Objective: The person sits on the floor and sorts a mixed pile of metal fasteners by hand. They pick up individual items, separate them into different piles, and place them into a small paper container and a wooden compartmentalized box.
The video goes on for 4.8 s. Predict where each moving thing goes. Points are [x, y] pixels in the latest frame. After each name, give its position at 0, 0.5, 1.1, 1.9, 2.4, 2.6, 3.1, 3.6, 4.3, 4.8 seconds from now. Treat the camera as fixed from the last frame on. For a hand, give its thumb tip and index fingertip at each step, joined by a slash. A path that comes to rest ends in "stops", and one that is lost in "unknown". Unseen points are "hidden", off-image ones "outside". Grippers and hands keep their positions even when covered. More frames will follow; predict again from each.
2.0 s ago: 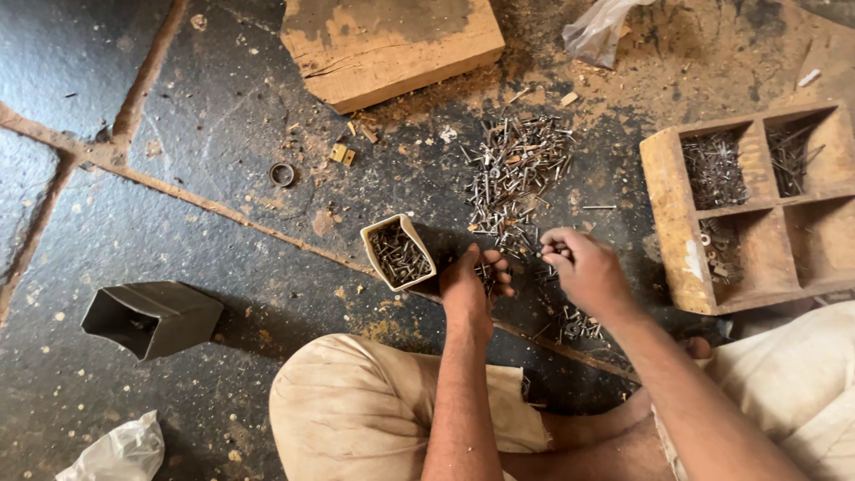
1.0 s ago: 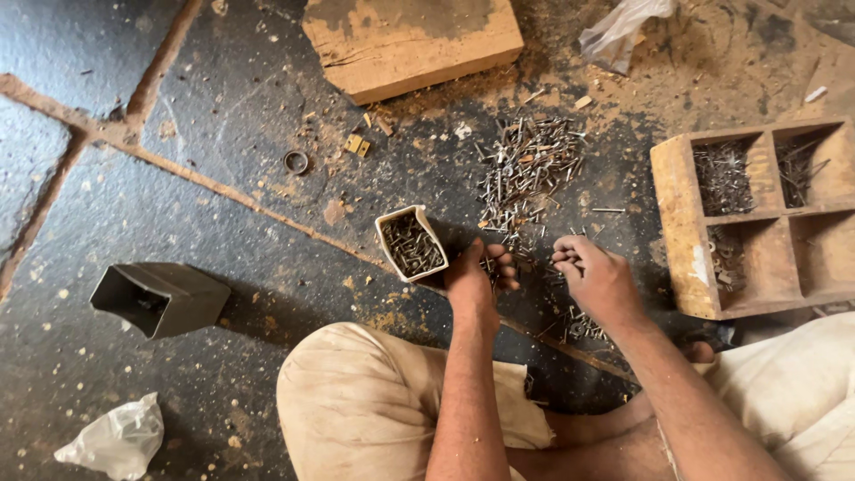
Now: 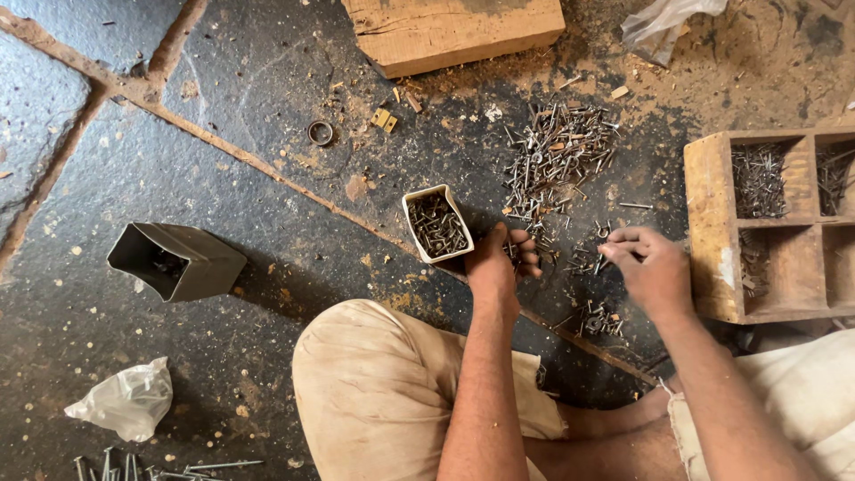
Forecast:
handful of dark screws: [513, 253] [511, 253] [513, 253] [500, 250] [505, 261] [524, 285] [567, 355] [546, 325] [535, 316] [535, 316]
left hand: [498, 227]/[521, 237] [495, 227]/[516, 237] [496, 228]/[521, 238] [481, 225]/[505, 233] [487, 238]/[503, 240] [512, 261]/[526, 266] [545, 323]/[570, 333] [527, 294]/[555, 304] [511, 289]/[539, 292] [515, 289]/[542, 295]
right hand: [605, 252]/[614, 242] [595, 258]/[599, 240] [585, 263]/[584, 253] [562, 255]/[569, 232] [561, 260]/[563, 242] [564, 264]/[566, 247] [567, 291]/[561, 278] [571, 282]/[569, 263] [574, 258]/[580, 239] [546, 253]/[549, 232]

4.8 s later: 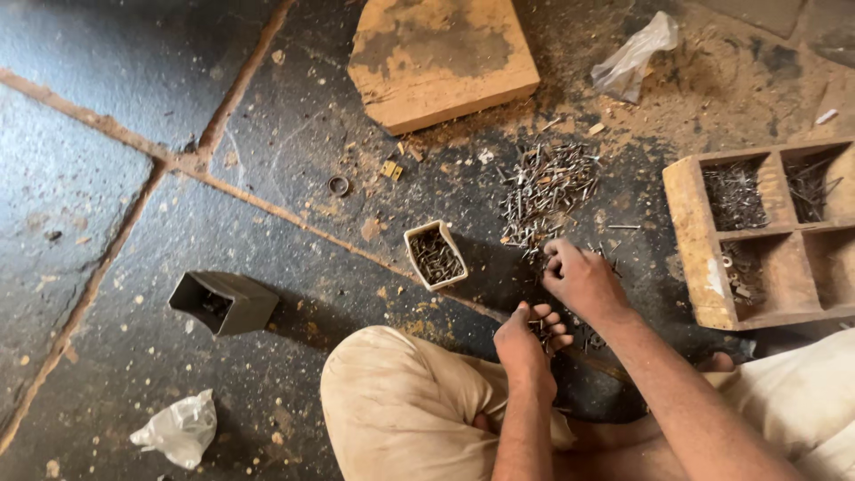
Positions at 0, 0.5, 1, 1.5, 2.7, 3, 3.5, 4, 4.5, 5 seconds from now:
handful of dark screws: [541, 330] [541, 323] [512, 323] [512, 316] [515, 314] [513, 311] [511, 308] [509, 307] [541, 318] [543, 317]
small bunch of mixed nails: hidden hidden hidden hidden hidden hidden [562, 225] [585, 236] stops
left hand: [520, 305]/[546, 310] [521, 299]/[545, 305] [485, 304]/[509, 302] [488, 293]/[511, 294] [488, 296]/[512, 294] [485, 292]/[511, 292] [485, 288]/[507, 288] [483, 286]/[506, 286] [526, 292]/[545, 301] [526, 293]/[547, 300]
right hand: [548, 272]/[548, 251] [567, 304]/[569, 280] [567, 294]/[563, 290] [602, 258]/[602, 228] [597, 327]/[582, 296] [561, 259]/[557, 241] [556, 250]/[541, 236] [568, 308]/[540, 290] [575, 258]/[575, 241] [565, 264]/[566, 250]

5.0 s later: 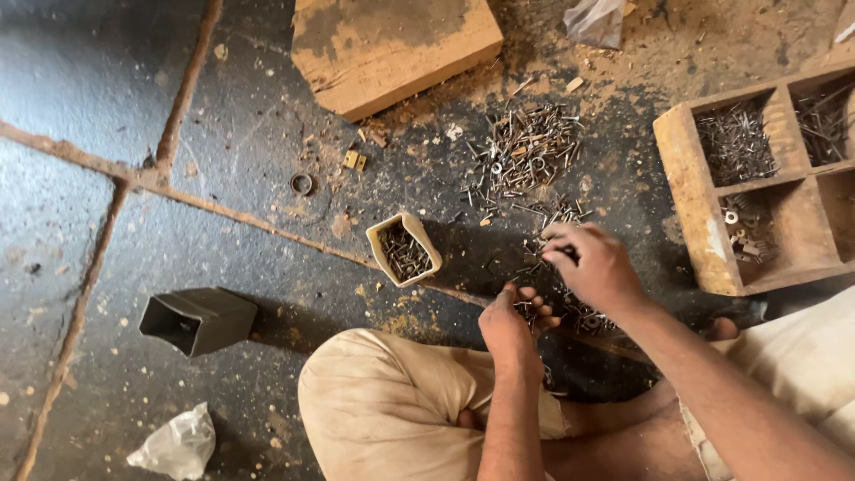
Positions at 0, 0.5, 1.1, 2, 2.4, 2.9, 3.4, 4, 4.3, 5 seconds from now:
handful of dark screws: [526, 311] [536, 319] [530, 311] [497, 309] [490, 312] [490, 312] [491, 308] [500, 311] [492, 309] [502, 308]
left hand: [507, 287]/[530, 292] [516, 293]/[538, 301] [510, 288]/[533, 289] [472, 294]/[494, 290] [464, 295]/[485, 291] [462, 296]/[483, 290] [465, 295]/[488, 290] [469, 290]/[496, 291] [463, 294]/[488, 289] [474, 288]/[497, 288]
right hand: [547, 251]/[547, 235] [533, 250]/[524, 234] [540, 277]/[534, 252] [532, 275]/[519, 256] [518, 284]/[509, 274] [529, 253]/[513, 239] [519, 267]/[508, 257] [448, 218]/[439, 218] [475, 248]/[472, 250] [452, 227]/[441, 218]

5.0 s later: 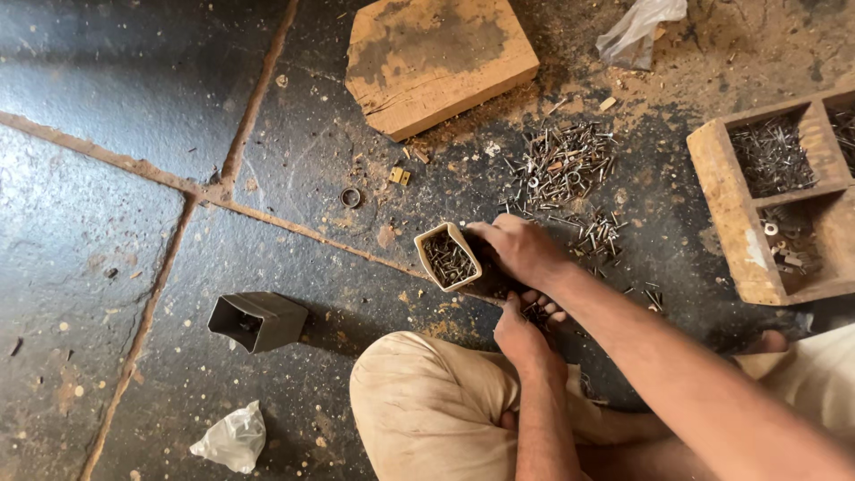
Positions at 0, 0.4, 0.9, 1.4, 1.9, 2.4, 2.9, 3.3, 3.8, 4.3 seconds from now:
handful of dark screws: [537, 314] [540, 313] [544, 312] [555, 318] [560, 319] [555, 319] [550, 316] [547, 311] [551, 311] [554, 312]
left hand: [509, 295]/[532, 295] [513, 290]/[533, 285] [518, 288]/[541, 286] [534, 294]/[557, 295] [541, 295]/[564, 299] [537, 295]/[558, 298] [530, 295]/[549, 295] [527, 294]/[546, 294] [531, 288]/[548, 288] [534, 288]/[553, 288]
right hand: [489, 236]/[478, 227] [544, 292]/[539, 277] [597, 282]/[611, 254] [605, 289]/[606, 258] [589, 278]/[586, 260] [580, 278]/[569, 264] [579, 284]/[574, 264] [569, 299]/[569, 284] [618, 259]/[628, 237] [616, 252]/[621, 230]

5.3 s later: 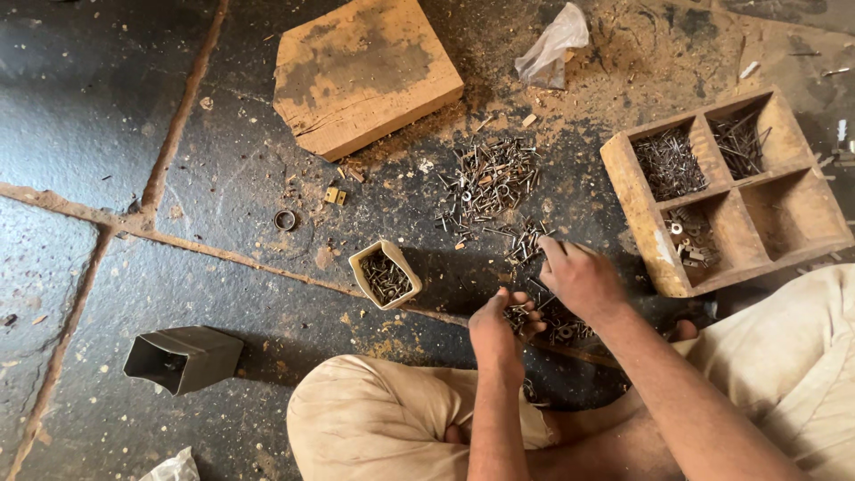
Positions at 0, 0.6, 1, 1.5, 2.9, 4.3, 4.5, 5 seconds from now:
handful of dark screws: [517, 317] [480, 307] [487, 307] [514, 318] [485, 308] [491, 301] [492, 301] [515, 305]
left hand: [499, 291]/[520, 297] [458, 288]/[474, 285] [467, 291]/[482, 286] [498, 290]/[518, 295] [465, 286]/[482, 283] [473, 279]/[494, 281] [473, 278]/[495, 280] [500, 281]/[519, 286]
right hand: [544, 268]/[544, 241] [535, 288]/[541, 265] [535, 280]/[544, 256] [569, 268]/[573, 244] [508, 296]/[510, 271] [566, 235]/[566, 217] [537, 247]/[535, 228] [548, 265]/[540, 241]

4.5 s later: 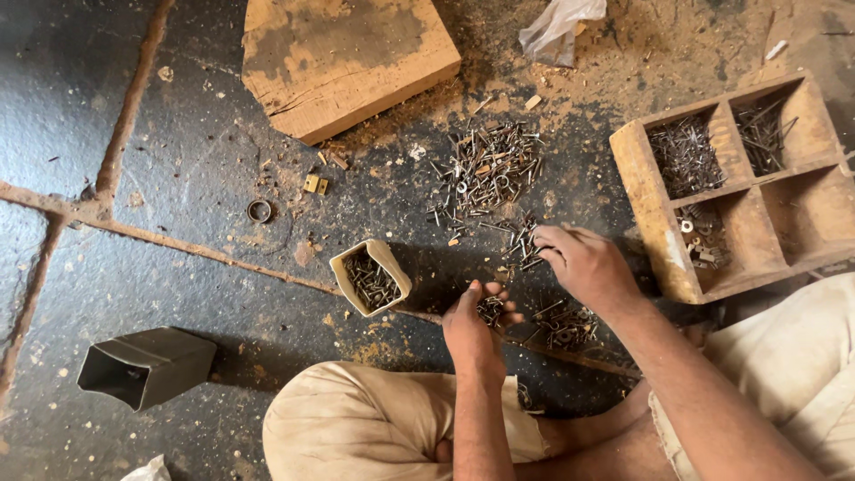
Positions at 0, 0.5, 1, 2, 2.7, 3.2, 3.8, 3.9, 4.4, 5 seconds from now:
handful of dark screws: [490, 310] [516, 315] [524, 320] [526, 331] [525, 326] [520, 326] stops
left hand: [470, 285]/[493, 287] [500, 288]/[520, 295] [509, 292]/[532, 300] [510, 297]/[532, 308] [508, 298]/[532, 306] [504, 296]/[528, 305] stops
right hand: [540, 251]/[539, 231] [552, 271]/[544, 244] [558, 300]/[556, 269] [569, 263]/[568, 241] [550, 243]/[558, 221] [548, 249]/[552, 238] [548, 320]/[546, 294] [572, 275]/[572, 255] [561, 281]/[556, 261] [594, 271]/[602, 235]

